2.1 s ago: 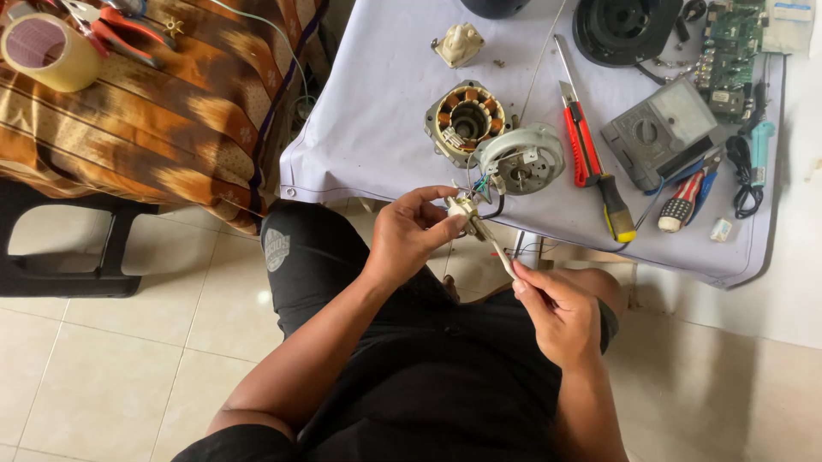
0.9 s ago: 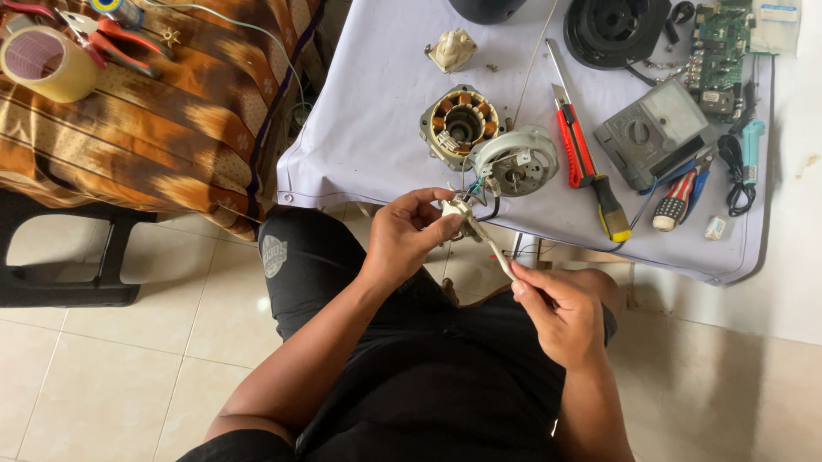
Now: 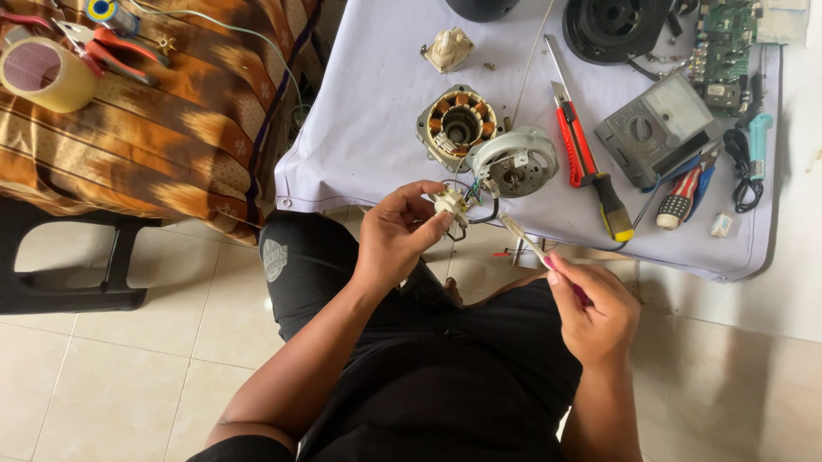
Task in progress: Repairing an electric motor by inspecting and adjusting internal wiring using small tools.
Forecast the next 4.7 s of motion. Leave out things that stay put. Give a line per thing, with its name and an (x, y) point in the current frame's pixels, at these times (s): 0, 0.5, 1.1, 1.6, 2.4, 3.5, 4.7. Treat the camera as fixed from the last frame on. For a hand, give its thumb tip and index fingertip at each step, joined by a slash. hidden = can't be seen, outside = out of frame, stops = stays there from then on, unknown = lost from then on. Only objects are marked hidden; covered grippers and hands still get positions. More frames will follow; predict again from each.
white and pink toothbrush: (543, 258) (521, 252) (510, 254) (502, 256) (515, 264) (521, 259) (508, 275)
small cream and yellow wired switch: (451, 205) (465, 213) (468, 218) (470, 219) (461, 209) (443, 210) (446, 216)
left hand: (448, 220)/(435, 189) (467, 229)/(453, 197) (481, 236)/(464, 209) (477, 234)/(461, 210) (452, 222)/(445, 209) (430, 214)/(444, 199) (443, 226)/(438, 205)
right hand: (550, 268)/(550, 257) (531, 268)/(534, 255) (517, 281)/(517, 262) (508, 283)/(510, 265) (526, 281)/(527, 273) (531, 276)/(533, 267) (517, 295)/(515, 277)

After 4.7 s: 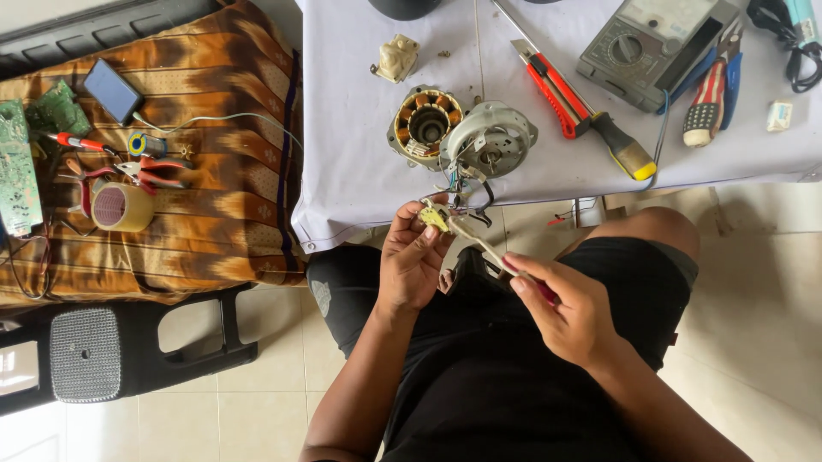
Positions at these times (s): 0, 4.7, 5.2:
small cream and yellow wired switch: (434, 218) (458, 218) (460, 228)
left hand: (433, 228)/(423, 210) (457, 235)/(463, 200) (457, 248)/(462, 206)

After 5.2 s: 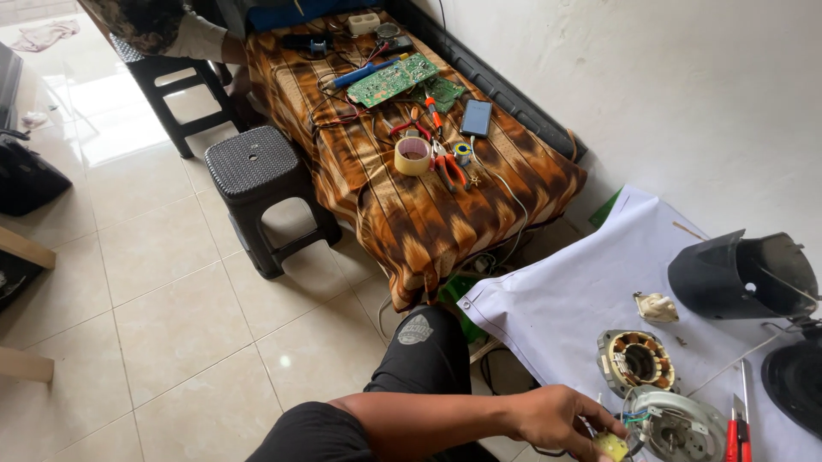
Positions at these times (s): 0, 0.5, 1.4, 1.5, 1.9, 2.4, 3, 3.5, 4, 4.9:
small cream and yellow wired switch: (611, 447) (605, 439) (606, 455) outside (614, 459) (620, 441) (603, 426) (611, 439) (615, 447) (620, 450)
left hand: (601, 455)/(624, 436) (605, 452)/(618, 429) outside/(611, 448) outside outside/(618, 444) (613, 458)/(621, 429) (603, 448)/(611, 417) (605, 456)/(612, 427) outside/(620, 434) outside/(637, 442)

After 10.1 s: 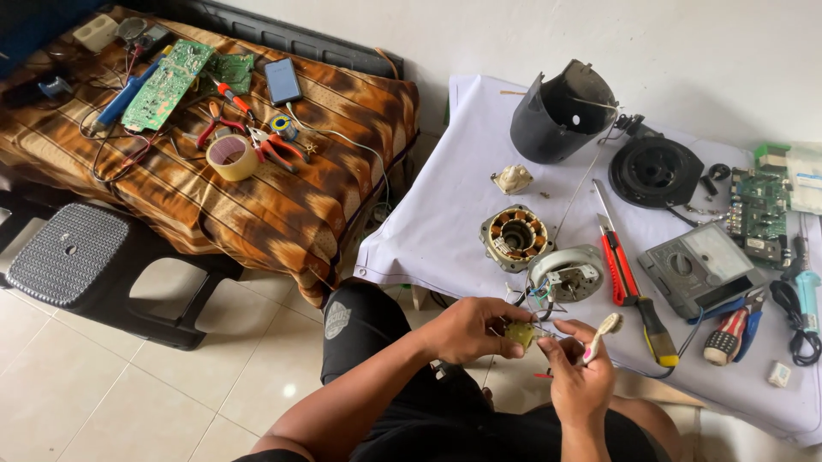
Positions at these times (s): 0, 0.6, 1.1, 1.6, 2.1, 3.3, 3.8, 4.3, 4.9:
white and pink toothbrush: (593, 348) (594, 346) (580, 358) (577, 359) (578, 353) (573, 358) hidden hidden (583, 351)
small cream and yellow wired switch: (520, 334) (517, 315) (517, 322) (517, 321) (517, 312) (516, 323) stops
left hand: (521, 351)/(531, 316) (522, 335)/(529, 303) (523, 336)/(526, 305) (525, 338)/(528, 308) (525, 331)/(528, 300) (523, 342)/(530, 310) (516, 339)/(527, 309) (515, 335)/(521, 306) (520, 342)/(520, 304)
right hand: (543, 341)/(560, 324) (541, 345)/(558, 320) (536, 345)/(540, 328) stops

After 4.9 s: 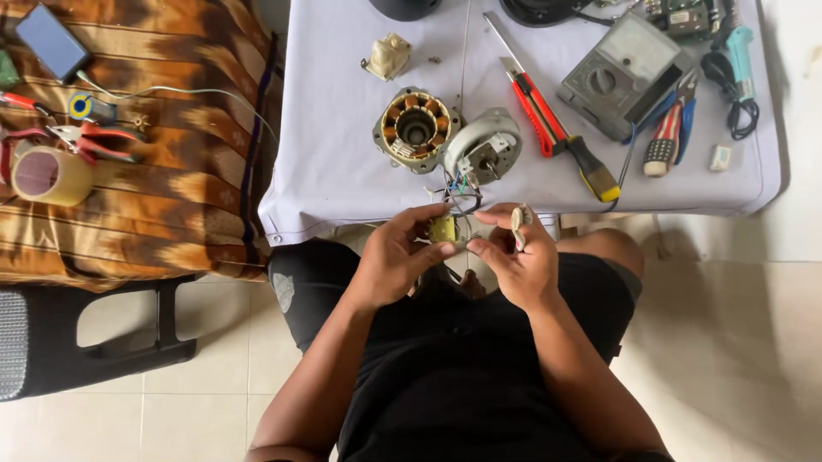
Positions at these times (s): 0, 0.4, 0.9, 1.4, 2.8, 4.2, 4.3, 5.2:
white and pink toothbrush: (519, 235) (527, 230) (526, 231) (509, 248) (493, 232) (474, 252) (481, 244) (494, 248)
small cream and yellow wired switch: (446, 230) (448, 228) (454, 234) (451, 233) (445, 239) (437, 205) (443, 209) (432, 213)
left hand: (453, 253)/(444, 209) (458, 252)/(451, 206) (460, 255)/(459, 211) (453, 253)/(453, 210) (428, 244)/(448, 218) (428, 216)/(432, 192) (429, 217)/(436, 194) (410, 215)/(446, 202)
right hand: (471, 239)/(482, 214) (480, 237)/(491, 219) (479, 238)/(487, 221) (467, 249)/(474, 222) (500, 237)/(490, 231) (476, 252)/(474, 240) (477, 249)/(478, 241) (492, 249)/(492, 241)

